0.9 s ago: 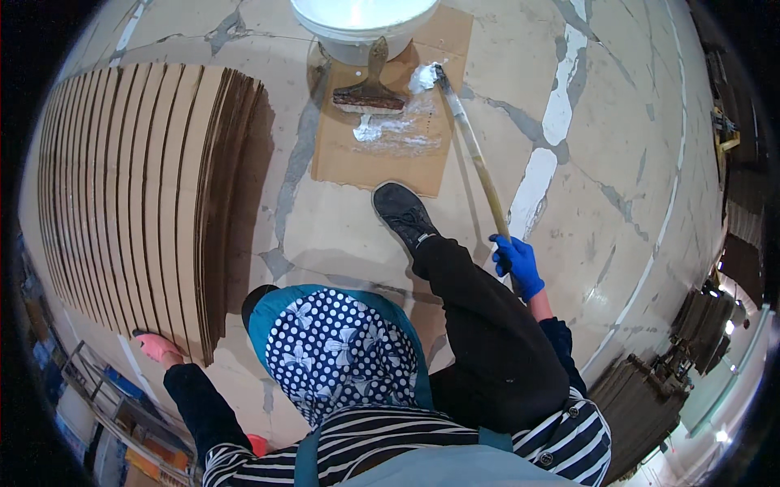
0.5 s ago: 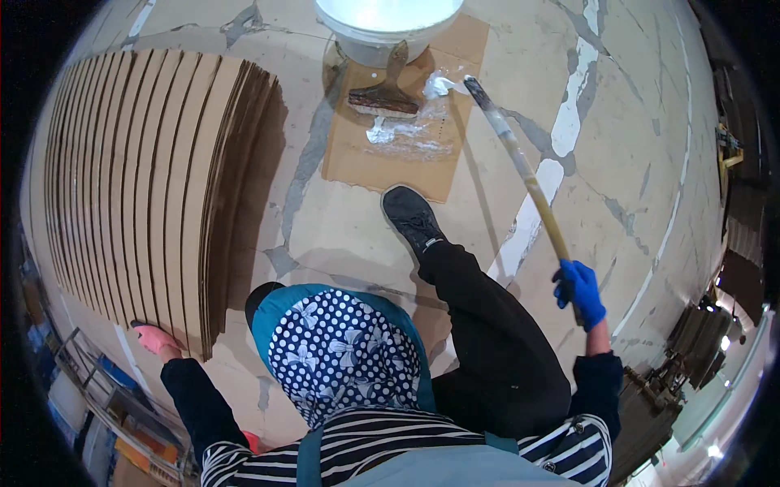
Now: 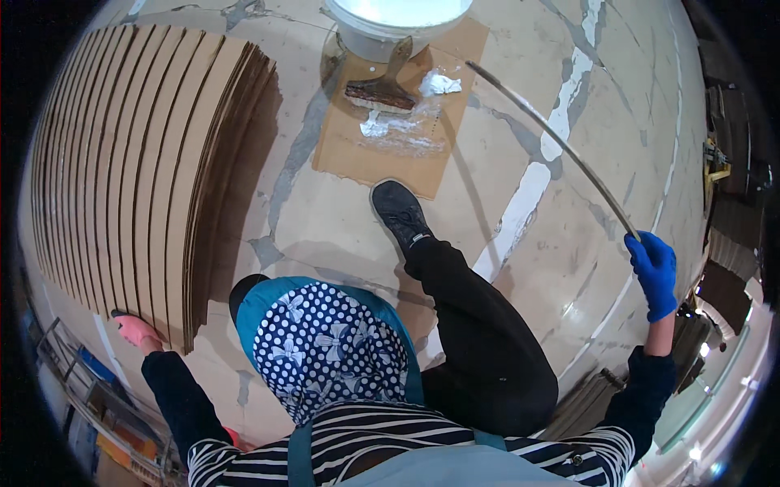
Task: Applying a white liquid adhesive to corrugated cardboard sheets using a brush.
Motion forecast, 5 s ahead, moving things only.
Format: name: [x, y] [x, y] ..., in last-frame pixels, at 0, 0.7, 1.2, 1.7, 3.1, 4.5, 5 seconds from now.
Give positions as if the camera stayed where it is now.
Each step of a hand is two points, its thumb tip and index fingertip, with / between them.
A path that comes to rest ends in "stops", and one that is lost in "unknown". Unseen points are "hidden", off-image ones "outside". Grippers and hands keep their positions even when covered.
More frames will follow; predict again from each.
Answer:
long wooden stick: [568, 149] [492, 108] [496, 135] stops
wide wooden-handled brush: [383, 85] [383, 85] [383, 85] [382, 124] outside outside [109, 247]
right hand: [633, 237]/[636, 235] [519, 163]/[533, 150] [395, 74]/[403, 74] [405, 123]/[401, 109] outside [366, 4]/outside [95, 249]/[102, 241]

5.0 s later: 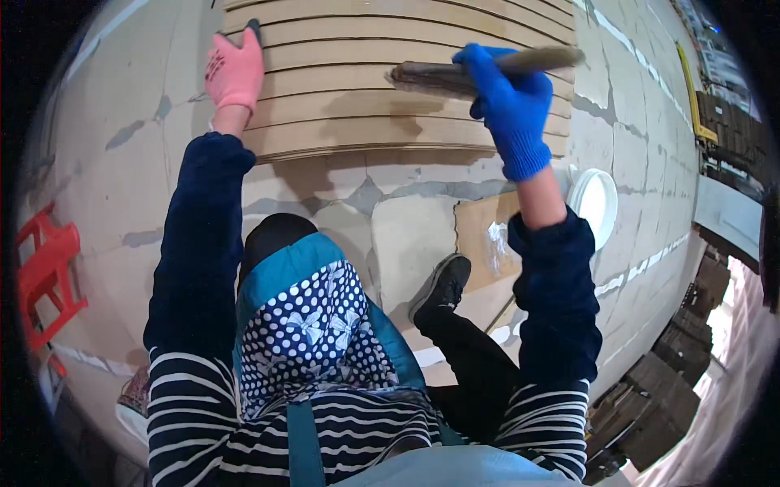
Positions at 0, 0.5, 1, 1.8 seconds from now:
wide wooden-handled brush: [466, 77] [433, 5] outside [385, 139]
right hand: [476, 60]/[468, 62] [439, 2]/[435, 10] outside [384, 116]/[391, 112]

